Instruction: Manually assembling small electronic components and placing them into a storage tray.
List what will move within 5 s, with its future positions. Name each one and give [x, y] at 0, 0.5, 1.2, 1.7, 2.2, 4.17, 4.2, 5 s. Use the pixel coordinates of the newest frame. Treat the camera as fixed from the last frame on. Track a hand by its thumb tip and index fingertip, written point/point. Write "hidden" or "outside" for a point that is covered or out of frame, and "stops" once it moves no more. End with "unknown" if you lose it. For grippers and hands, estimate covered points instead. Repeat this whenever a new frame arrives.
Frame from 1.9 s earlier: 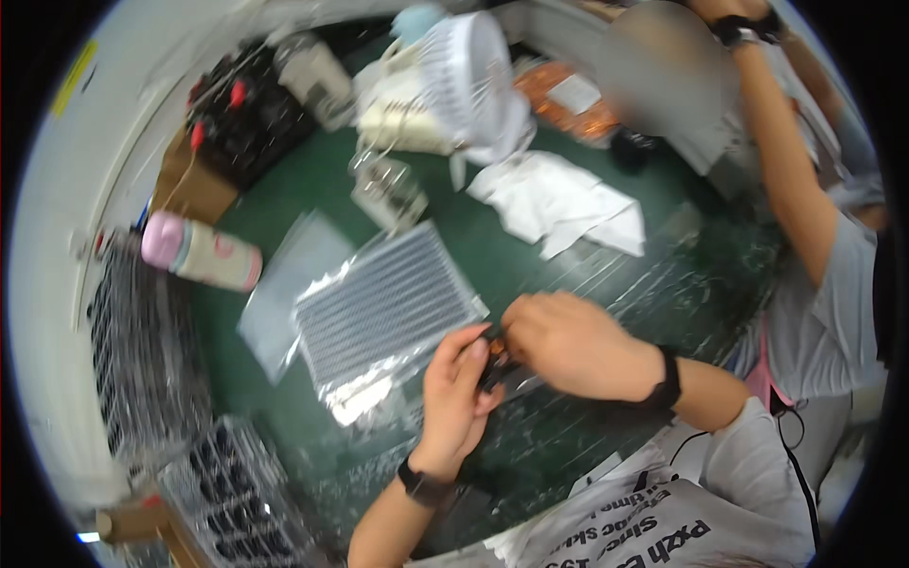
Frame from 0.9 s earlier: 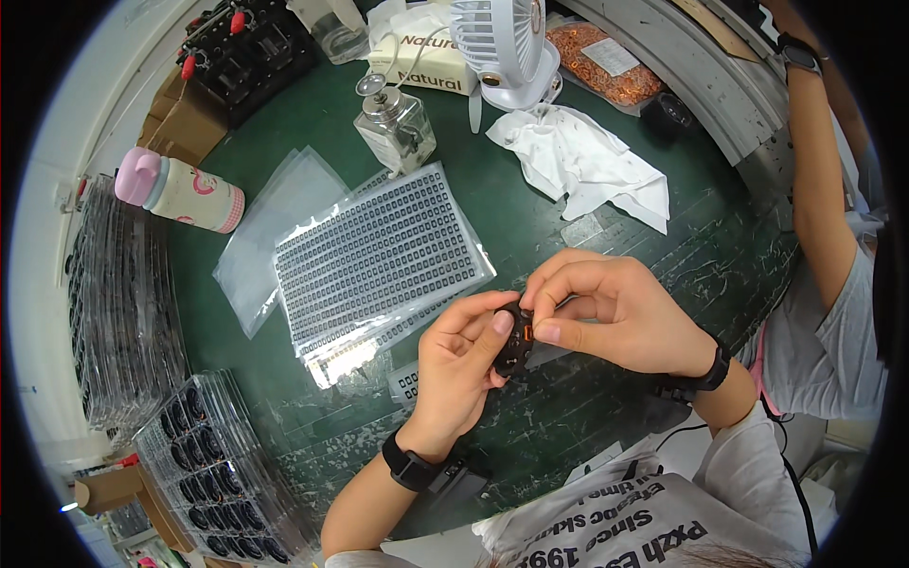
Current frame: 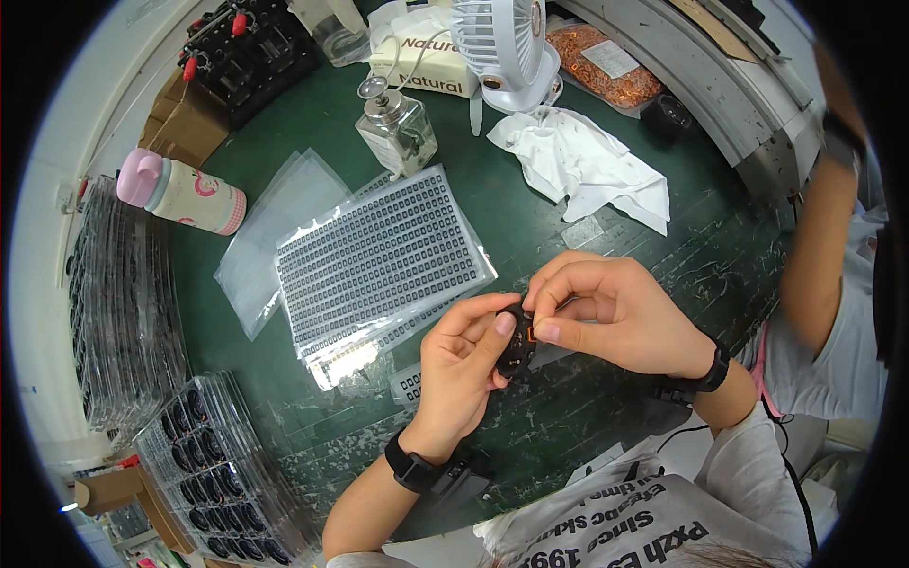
black round watch case with orange button: [516, 339] [512, 342] [489, 360] [393, 290] [407, 290] [396, 286] stops
black round watch case with orange button: hidden [695, 293] [695, 293] [695, 293] [684, 277] [466, 340] [468, 341] [477, 340]
left hand: [504, 318]/[511, 297] [500, 317]/[508, 296] [461, 325]/[475, 291] [377, 277]/[373, 268] [435, 301]/[434, 266] [449, 313]/[460, 290] [451, 313]/[462, 292] [462, 317]/[473, 296]
right hand: [546, 336]/[540, 324] [544, 343]/[558, 322] [522, 359]/[534, 337] [532, 398]/[530, 383] [682, 315]/[664, 255] [532, 330]/[529, 322] [529, 333]/[526, 324] [514, 339]/[505, 328]

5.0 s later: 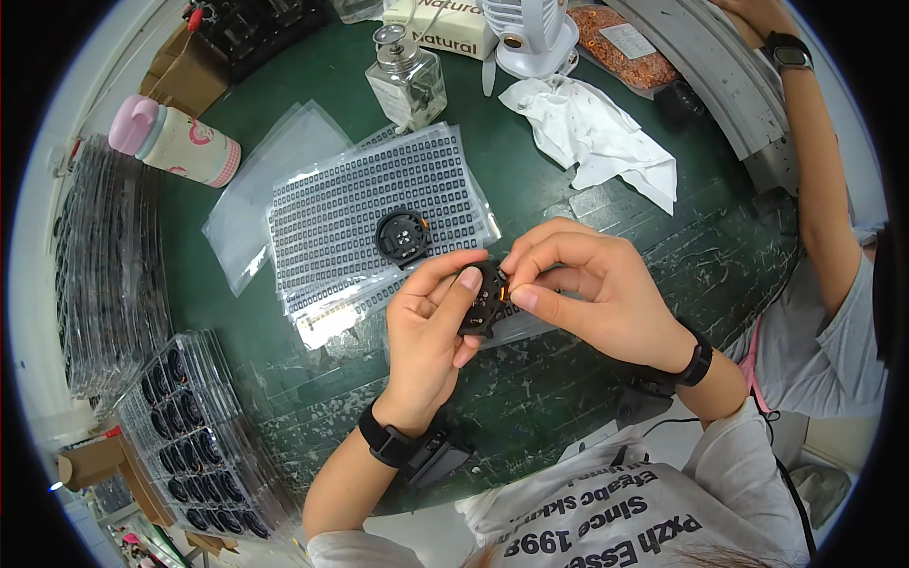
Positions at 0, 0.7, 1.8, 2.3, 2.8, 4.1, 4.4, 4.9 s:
black round watch case with orange button: [486, 297] [484, 296] [482, 295] [480, 294] [481, 296] [485, 306] [485, 308] [362, 237]

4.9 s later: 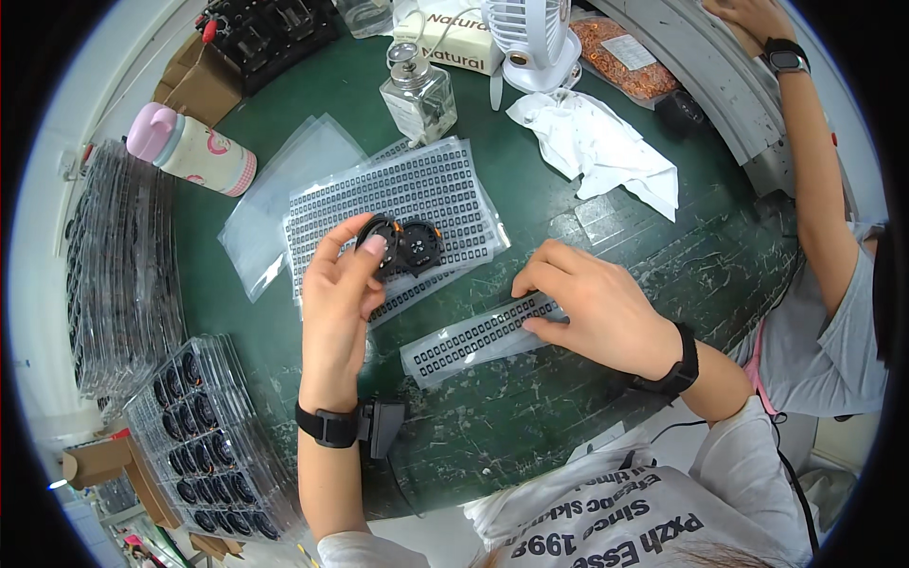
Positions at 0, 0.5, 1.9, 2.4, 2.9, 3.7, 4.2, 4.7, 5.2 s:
black round watch case with orange button: [379, 244] [413, 244] stops
left hand: [377, 245]/[369, 217] [435, 270]/[398, 223] [465, 338]/[450, 327] unknown
right hand: [537, 321]/[533, 294] [540, 321]/[538, 292] [501, 333]/[499, 314] [506, 314]/[494, 301] [509, 317]/[496, 309] [513, 311]/[499, 301] [497, 310]/[491, 296] stops

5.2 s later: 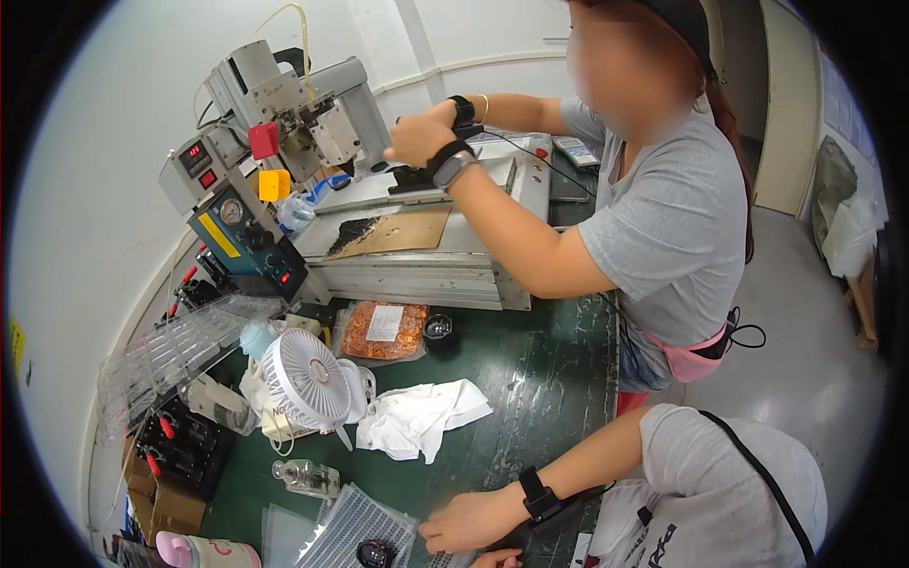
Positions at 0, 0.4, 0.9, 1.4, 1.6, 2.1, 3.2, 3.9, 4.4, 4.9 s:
black round watch case with orange button: hidden hidden hidden [485, 150] [485, 150] [485, 150] [485, 150] [556, 414] [556, 419] [555, 431]
left hand: [510, 559]/[513, 551] [512, 560]/[513, 552] [511, 560]/[514, 550] [511, 561]/[512, 553] [507, 561]/[510, 554] [506, 559]/[508, 551] [582, 512]/[584, 484] [524, 447]/[520, 437] [524, 437]/[505, 435] [523, 433]/[510, 435]
right hand: [452, 550]/[442, 546] [454, 550]/[444, 548] [453, 550]/[445, 546] [449, 550]/[444, 545] [444, 547]/[439, 543] [442, 548]/[439, 543] [444, 546]/[440, 542] [438, 557]/[431, 549] [431, 554]/[429, 550] [439, 549]/[437, 544]

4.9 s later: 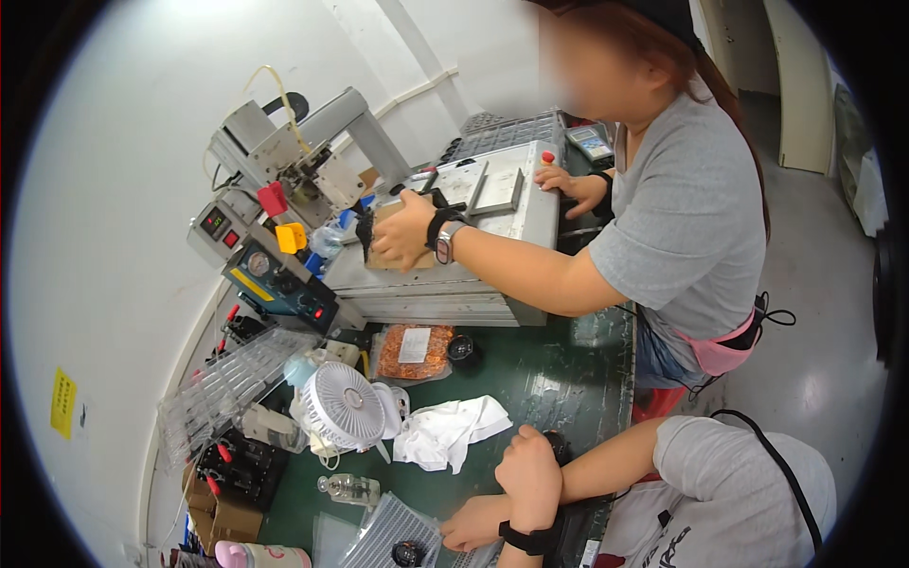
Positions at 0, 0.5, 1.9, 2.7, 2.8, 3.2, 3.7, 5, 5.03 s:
black round watch case with orange button: [554, 447] [438, 546] [429, 544] [434, 543] [436, 543] [446, 541] [439, 540] [408, 548] [411, 548]
left hand: [543, 440]/[530, 443] [460, 526]/[461, 521] [443, 523]/[449, 513] [443, 525]/[446, 514] [443, 525]/[447, 514] [447, 524]/[451, 513] [430, 537]/[436, 527] [393, 546]/[390, 543] [394, 547]/[390, 544]
right hand: [466, 546]/[464, 542] [484, 546]/[479, 541] [460, 519]/[456, 518] [459, 523]/[459, 512] [461, 524]/[462, 509] [469, 527]/[467, 507] [439, 520]/[462, 534] [484, 541]/[469, 536] [484, 541]/[470, 536]

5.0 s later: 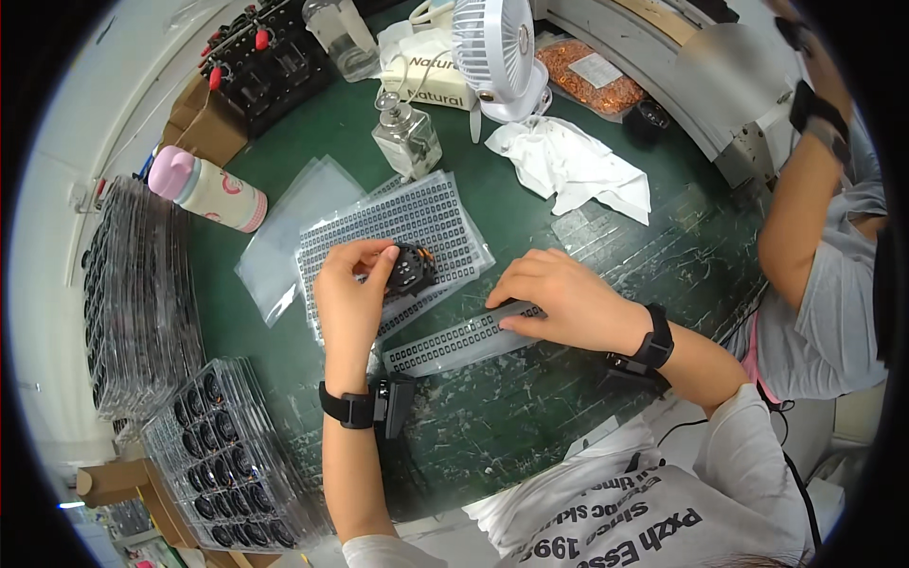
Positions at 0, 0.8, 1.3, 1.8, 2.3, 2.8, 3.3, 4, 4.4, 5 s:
black round watch case with orange button: hidden [689, 239] [658, 273] [639, 279] [494, 294] [482, 289] [491, 302] stops
left hand: [393, 252]/[387, 245] [664, 324]/[670, 279] [635, 273]/[636, 250] [604, 285]/[591, 231] [474, 288]/[479, 267] [473, 284]/[468, 255] [475, 286]/[482, 265] [486, 287]/[495, 270] stops
right hand: [511, 324]/[502, 304] [484, 318]/[480, 310] [476, 320]/[481, 318] [511, 326]/[506, 310] [534, 302]/[533, 294] [539, 303]/[536, 296] [540, 278]/[536, 272] [531, 298]/[525, 293] [527, 302]/[521, 291] [524, 310]/[537, 288]

